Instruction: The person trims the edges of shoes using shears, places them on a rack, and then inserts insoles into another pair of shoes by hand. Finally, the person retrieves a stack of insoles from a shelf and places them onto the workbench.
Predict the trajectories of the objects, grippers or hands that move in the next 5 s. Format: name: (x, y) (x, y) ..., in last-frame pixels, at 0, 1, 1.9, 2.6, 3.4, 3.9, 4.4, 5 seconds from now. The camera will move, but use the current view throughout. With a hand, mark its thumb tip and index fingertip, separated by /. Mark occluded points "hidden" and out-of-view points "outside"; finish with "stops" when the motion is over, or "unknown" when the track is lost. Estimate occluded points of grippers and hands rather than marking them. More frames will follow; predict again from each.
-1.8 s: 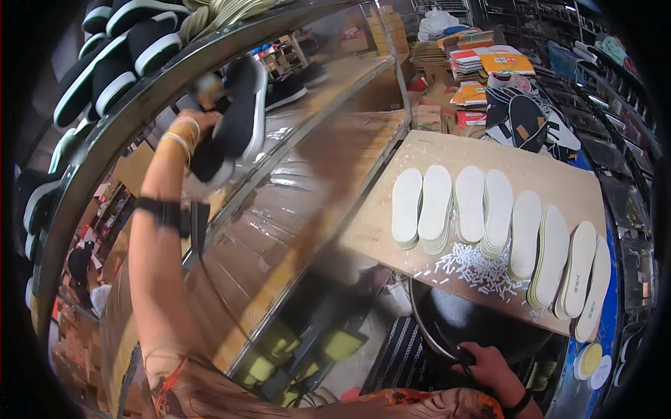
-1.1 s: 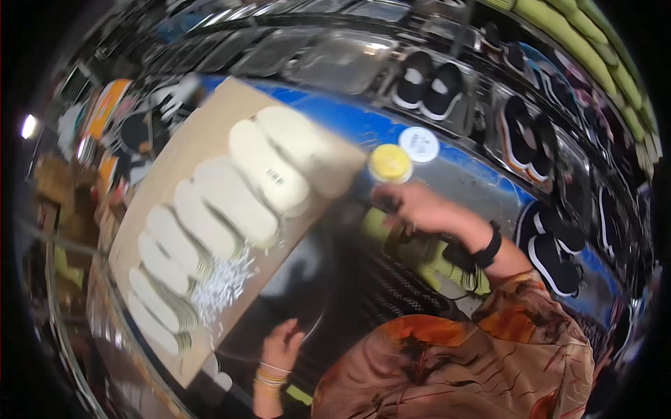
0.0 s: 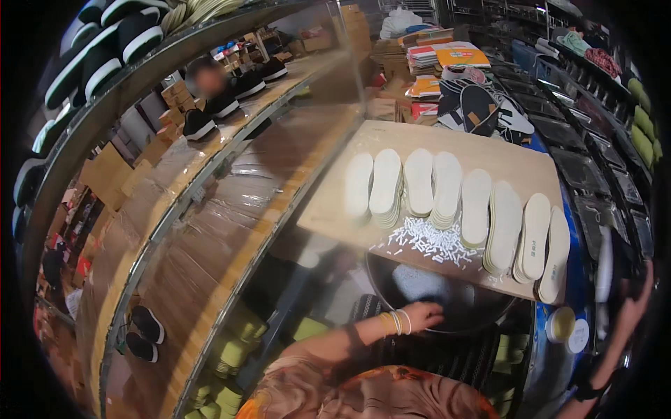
pair of black shoes with black soles and white trim: (615, 267) (408, 280) (375, 300) (354, 273) (379, 277) (175, 285) hidden hidden
pair of black shoes with orange soles: (600, 374) (600, 374) (600, 374) (600, 374) (600, 374) (600, 374) (600, 374) (624, 346)
black-handled shears: hidden (481, 315) (453, 332) (428, 322) (430, 335) (408, 300) (441, 323) (617, 330)
left hand: (442, 317)/(440, 309) (398, 290)/(386, 291) (348, 300)/(354, 291) (348, 327)/(360, 327) (370, 283)/(375, 274) (167, 282)/(158, 280) (257, 230)/(259, 223) (418, 330)/(420, 318)
right hand: (613, 285)/(634, 256) (473, 325)/(474, 312) (445, 349)/(452, 323) (423, 343)/(435, 313) (417, 342)/(422, 320) (410, 318)/(409, 301) (436, 334)/(442, 313) (612, 338)/(626, 321)

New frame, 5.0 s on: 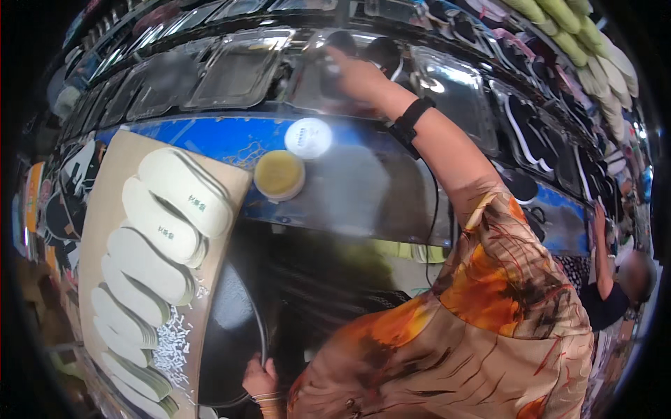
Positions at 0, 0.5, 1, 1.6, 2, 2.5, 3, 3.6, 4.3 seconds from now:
pair of black shoes with orange soles: (365, 59) (351, 72) outside (209, 411) outside outside (233, 398) outside (226, 409)
black-handled shears: (333, 69) hidden hidden hidden (225, 383) (237, 377) (258, 363) (329, 231) (340, 307)
left hand: (270, 360)/(257, 355) (253, 363)/(248, 357) (198, 389)/(192, 378) (229, 377)/(227, 377) outside outside outside/(238, 418) outside (205, 388)/(206, 388)
right hand: (341, 79)/(329, 52) (329, 31)/(319, 18) (242, 390)/(210, 403) (222, 339)/(213, 334) (258, 362)/(226, 343) (266, 361)/(241, 344) (291, 351)/(261, 338) (304, 208)/(306, 201) (257, 348)/(217, 326)

